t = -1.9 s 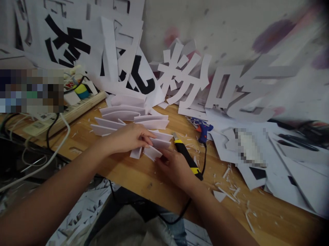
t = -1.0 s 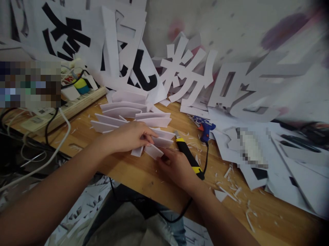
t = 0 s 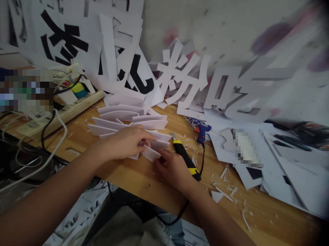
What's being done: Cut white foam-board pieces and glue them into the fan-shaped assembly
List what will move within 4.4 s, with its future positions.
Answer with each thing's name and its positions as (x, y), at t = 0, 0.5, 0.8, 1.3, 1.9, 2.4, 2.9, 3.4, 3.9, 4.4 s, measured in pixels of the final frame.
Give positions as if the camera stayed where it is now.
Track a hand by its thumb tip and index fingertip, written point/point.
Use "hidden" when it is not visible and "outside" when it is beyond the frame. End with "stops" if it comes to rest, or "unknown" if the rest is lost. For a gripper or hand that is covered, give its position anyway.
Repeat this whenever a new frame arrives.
small white foam-board piece: (151, 154) (172, 150) (177, 157) (178, 161) (178, 162) (179, 164) (179, 164) (174, 159) (174, 158) (180, 158)
yellow and black utility knife: (185, 158) (185, 158) (185, 158) (185, 158) (185, 158) (185, 158) (185, 158) (182, 149) (189, 150) (197, 149)
left hand: (143, 146)/(156, 143) (170, 158)/(175, 135) (178, 164)/(178, 141) (179, 168)/(178, 139) (180, 168)/(175, 139) (176, 171)/(179, 142) (177, 170)/(177, 140) (176, 165)/(171, 142) (176, 165)/(172, 148) (180, 164)/(181, 143)
right hand: (158, 160)/(154, 160) (181, 153)/(175, 149) (184, 154)/(180, 154) (184, 152)/(187, 165) (188, 153)/(185, 166) (181, 155)/(183, 166) (184, 151)/(179, 162) (181, 153)/(184, 149) (190, 155)/(187, 147) (193, 154)/(190, 148)

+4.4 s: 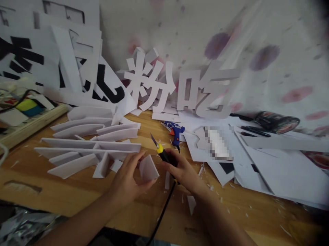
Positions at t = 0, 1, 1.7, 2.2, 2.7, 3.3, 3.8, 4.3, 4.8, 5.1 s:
small white foam-board piece: (149, 169) (146, 163) (144, 174) (143, 176) (143, 176) (144, 175) (145, 175) (144, 175) (139, 160) (143, 166)
yellow and black utility knife: (164, 156) (165, 156) (162, 166) (156, 174) (156, 174) (157, 172) (162, 176) (175, 182) (155, 151) (159, 155)
left hand: (150, 175)/(147, 153) (147, 169)/(143, 158) (142, 187)/(149, 177) (140, 188)/(149, 176) (140, 188)/(148, 176) (146, 185)/(148, 177) (146, 186)/(147, 177) (145, 187)/(147, 177) (134, 170)/(138, 160) (139, 175)/(139, 157)
right hand: (160, 163)/(159, 156) (160, 159)/(158, 152) (161, 170)/(155, 161) (157, 178)/(150, 168) (158, 178)/(150, 166) (175, 188)/(152, 167) (181, 195)/(160, 170) (189, 193)/(169, 173) (153, 154)/(155, 145) (147, 155)/(150, 163)

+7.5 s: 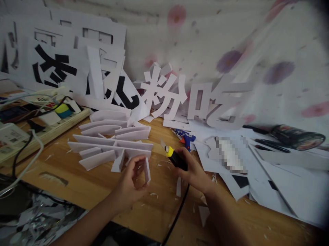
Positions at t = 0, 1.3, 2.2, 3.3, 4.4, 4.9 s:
small white foam-board piece: (147, 171) (148, 170) (150, 173) (150, 174) (150, 175) (150, 180)
yellow and black utility knife: (176, 158) (163, 183) (165, 183) (165, 186) (166, 184) (168, 177)
left hand: (149, 182)/(145, 159) (155, 192)/(148, 162) (156, 195)/(150, 162) (155, 193)/(150, 164) (150, 192)/(151, 165) (147, 190)/(151, 166)
right hand: (176, 167)/(172, 155) (165, 188)/(163, 183) (164, 186)/(165, 181) (164, 190)/(165, 185) (167, 188)/(166, 183) (170, 182)/(167, 177)

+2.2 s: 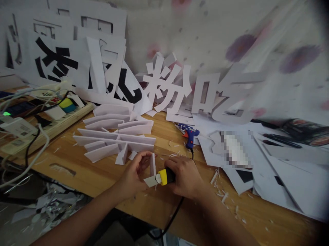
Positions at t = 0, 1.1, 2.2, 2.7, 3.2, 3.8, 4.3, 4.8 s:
small white foam-board piece: (153, 166) (152, 168) (152, 168) (153, 173) (154, 176) (154, 177) (154, 167) (152, 165)
yellow and black utility knife: (167, 176) (167, 179) (168, 177) (170, 170) (171, 169) (182, 159) (171, 150) (179, 155)
left hand: (158, 187)/(152, 156) (158, 185)/(153, 158) (152, 184)/(153, 159) (149, 182)/(153, 159) (150, 186)/(155, 164) (151, 189)/(156, 165) (149, 173)/(156, 155) (146, 170)/(156, 153)
right hand: (166, 179)/(168, 174) (166, 183)/(167, 178) (169, 180)/(168, 176) (172, 175)/(169, 171) (173, 173)/(169, 168) (178, 162)/(177, 158) (169, 153)/(172, 143) (156, 158)/(156, 156)

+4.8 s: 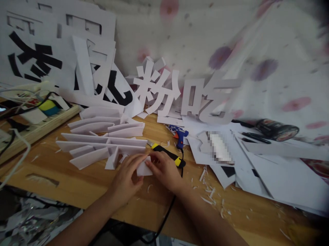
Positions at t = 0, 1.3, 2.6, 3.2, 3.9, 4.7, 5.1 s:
small white foam-board piece: (144, 167) (149, 159) (143, 162) (142, 163) (148, 156) (156, 147) (155, 147)
yellow and black utility knife: (167, 154) (167, 154) (167, 154) (167, 154) (167, 154) (183, 147) (168, 162)
white ribbed foam-board assembly: (104, 136) (110, 139) (109, 146) (110, 145) (106, 144) stops
left hand: (139, 173)/(148, 155) (126, 165)/(131, 156) (146, 152)/(149, 142) (144, 154)/(148, 143) (158, 179)/(161, 165) (165, 160)/(162, 146) (160, 159)/(161, 147)
right hand: (148, 160)/(148, 158) (155, 162)/(152, 157) (150, 164)/(145, 160) (149, 164)/(145, 162) (161, 166)/(151, 157) (179, 155)/(176, 142) (172, 168)/(169, 162)

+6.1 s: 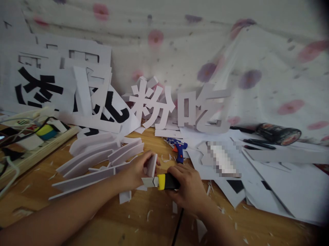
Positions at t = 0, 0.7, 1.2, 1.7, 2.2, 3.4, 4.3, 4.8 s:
small white foam-board piece: (152, 166) (152, 165) (152, 166) (152, 166) (152, 168) (153, 170) (153, 172) (153, 175)
yellow and black utility knife: (168, 182) (168, 181) (168, 181) (170, 177) (173, 172) (171, 174) (173, 171) (182, 163)
left hand: (161, 180)/(157, 165) (159, 178)/(157, 165) (162, 181)/(157, 165) (158, 182)/(156, 166) (156, 178)/(156, 167) (155, 180)/(158, 169) (155, 184)/(158, 169) (157, 185)/(159, 174)
right hand: (169, 186)/(169, 182) (169, 184)/(170, 181) (169, 182)/(170, 180) (170, 179)/(173, 178) (173, 175)/(173, 172) (171, 175)/(171, 173) (173, 173)/(173, 171) (181, 166)/(180, 163)

